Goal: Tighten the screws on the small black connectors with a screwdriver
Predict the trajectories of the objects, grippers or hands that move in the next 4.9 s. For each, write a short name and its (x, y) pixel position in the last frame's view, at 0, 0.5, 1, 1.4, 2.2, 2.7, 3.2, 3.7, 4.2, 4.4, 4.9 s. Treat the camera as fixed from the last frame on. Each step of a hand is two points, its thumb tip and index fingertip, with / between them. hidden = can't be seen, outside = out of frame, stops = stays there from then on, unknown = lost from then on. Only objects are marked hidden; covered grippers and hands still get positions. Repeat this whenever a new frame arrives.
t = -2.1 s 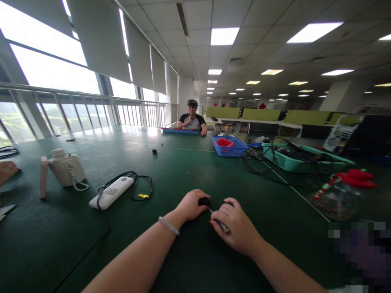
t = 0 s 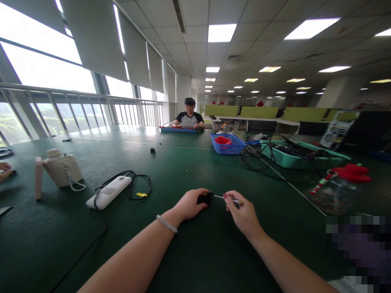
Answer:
small screwdriver: (230, 199) (225, 196) (225, 199) (224, 201) (223, 200) (220, 203) (219, 206) (218, 205) (218, 205) (218, 206) (224, 201)
right hand: (224, 195)/(223, 202) (225, 198)/(219, 194) (223, 197)/(218, 200) (222, 198)/(219, 201) (224, 201)/(220, 190) (220, 205)/(219, 202) (219, 207)/(218, 203) (218, 207)/(216, 203) (219, 207)/(214, 203) (218, 208)/(215, 205) (225, 202)/(223, 197)

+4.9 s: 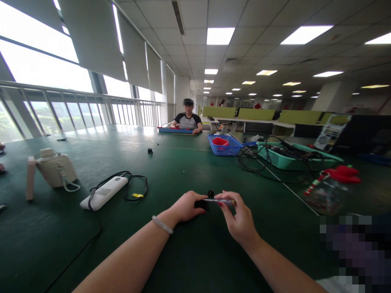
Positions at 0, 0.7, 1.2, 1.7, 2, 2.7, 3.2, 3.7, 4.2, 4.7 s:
small screwdriver: (220, 201) (216, 201) (231, 192) (227, 191) (226, 193) (235, 197) stops
small black connector housing: (202, 204) (202, 204) (201, 199) (200, 203) (201, 204) (208, 231) (133, 270) (128, 266) stops
small black connector insert: (211, 194) (211, 194) (211, 194) (211, 194) (211, 194) hidden hidden (99, 253) (109, 266) (115, 263)
left hand: (205, 213)/(209, 197) (205, 210)/(210, 198) (203, 199)/(208, 190) (194, 196)/(199, 195) (202, 193)/(200, 187) (214, 240)/(217, 227) (132, 280)/(151, 262) (116, 245)/(119, 229) (127, 254)/(134, 234) (124, 251)/(131, 239)
right hand: (221, 203)/(219, 198) (216, 202)/(214, 201) (236, 189)/(234, 189) (229, 192)/(227, 190) (229, 192)/(227, 191) (238, 189)/(237, 188) stops

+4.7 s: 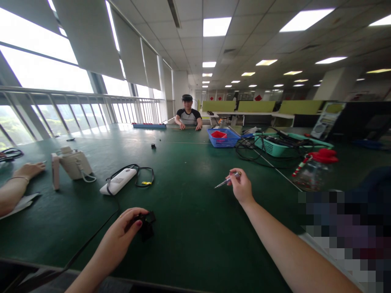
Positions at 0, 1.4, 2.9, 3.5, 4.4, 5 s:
small screwdriver: (227, 180) (226, 181) (225, 181) (217, 184) (218, 180) (211, 192)
small black connector housing: (146, 228) (150, 231) (157, 236) (199, 206) (200, 182) (201, 182)
left hand: (142, 218)/(146, 212) (142, 225)/(153, 212) (146, 237)/(167, 227) (194, 207)/(205, 198) (203, 186)/(202, 176) (204, 186)/(200, 178)
right hand: (230, 172)/(229, 172) (228, 173)/(228, 173) (227, 173)/(227, 173) (216, 184)/(214, 177) (216, 180)/(213, 180) (208, 192)/(208, 194)

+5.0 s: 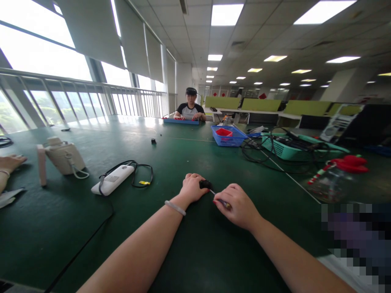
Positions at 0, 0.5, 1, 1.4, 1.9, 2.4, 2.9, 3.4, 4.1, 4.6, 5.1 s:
small screwdriver: (220, 200) (219, 203) (223, 200) (225, 198) (225, 196) (233, 190) (237, 191) (229, 196) (230, 193) (232, 186) (232, 188)
small black connector housing: (205, 185) (205, 185) (204, 186) (205, 185) (205, 185) (207, 189) (208, 190) (208, 190) (208, 188) (211, 190) (214, 190)
left hand: (209, 190)/(205, 181) (209, 190)/(205, 181) (209, 189)/(206, 181) (209, 190)/(206, 181) (209, 190)/(207, 181) (211, 194)/(210, 184) (210, 197)/(212, 183) (211, 198)/(213, 183) (212, 194)/(213, 182) (199, 187)/(204, 180) (220, 194)/(218, 178)
right hand: (216, 201)/(216, 202) (214, 203)/(213, 204) (218, 199)/(217, 202) (221, 198)/(218, 199) (220, 197)/(219, 198) (229, 185)/(227, 193) (232, 184)/(231, 196) (224, 191)/(223, 200) (225, 189)/(223, 197) (228, 187)/(224, 183) (228, 186)/(224, 186)

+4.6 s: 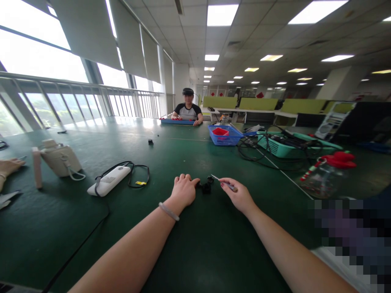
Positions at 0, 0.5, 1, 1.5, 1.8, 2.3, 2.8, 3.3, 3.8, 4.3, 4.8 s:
small screwdriver: (226, 184) (226, 185) (235, 187) (231, 189) (239, 183) (236, 184) (235, 185) stops
small black connector housing: (206, 188) (209, 188) (204, 189) (207, 190) (211, 194) (152, 237) (135, 239) (137, 239) (140, 243) (141, 244) (140, 236)
small black connector insert: (210, 180) (210, 180) (210, 180) hidden hidden hidden (130, 223) hidden hidden hidden hidden
left hand: (194, 185)/(200, 179) (215, 191)/(213, 176) (202, 193)/(205, 181) (213, 190)/(211, 179) (214, 197)/(216, 192) (162, 239)/(170, 230) (126, 223)/(136, 209) (127, 230)/(144, 232) (131, 229)/(146, 237) (135, 236)/(149, 241) (132, 232)/(139, 216)
right hand: (222, 184)/(219, 181) (222, 184)/(219, 183) (233, 178)/(230, 189) (229, 180)/(226, 190) (241, 175)/(235, 183) (236, 178)/(231, 186) (236, 178)/(230, 186) (234, 178)/(228, 186) stops

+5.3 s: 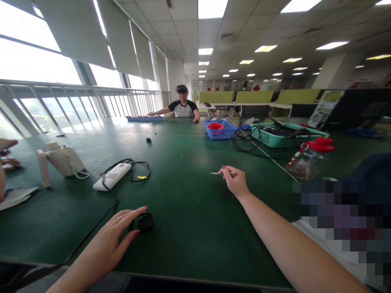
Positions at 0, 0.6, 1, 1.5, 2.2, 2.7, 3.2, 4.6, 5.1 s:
small screwdriver: (224, 173) (224, 173) (220, 173) (212, 174) (211, 182) (211, 183) (209, 185) (208, 187) (210, 184)
small black connector housing: (145, 222) (146, 224) (197, 212) (199, 174) stops
left hand: (138, 228)/(145, 208) (144, 232)/(150, 211) (192, 213)/(204, 206) (198, 174)/(202, 170) stops
right hand: (222, 167)/(219, 175) (222, 167)/(219, 176) (216, 171)/(214, 174) (210, 176)/(208, 175) (206, 182)/(206, 184) (206, 184)/(204, 186) (206, 186)/(203, 186) (205, 189)/(203, 189) (206, 184)/(205, 186)

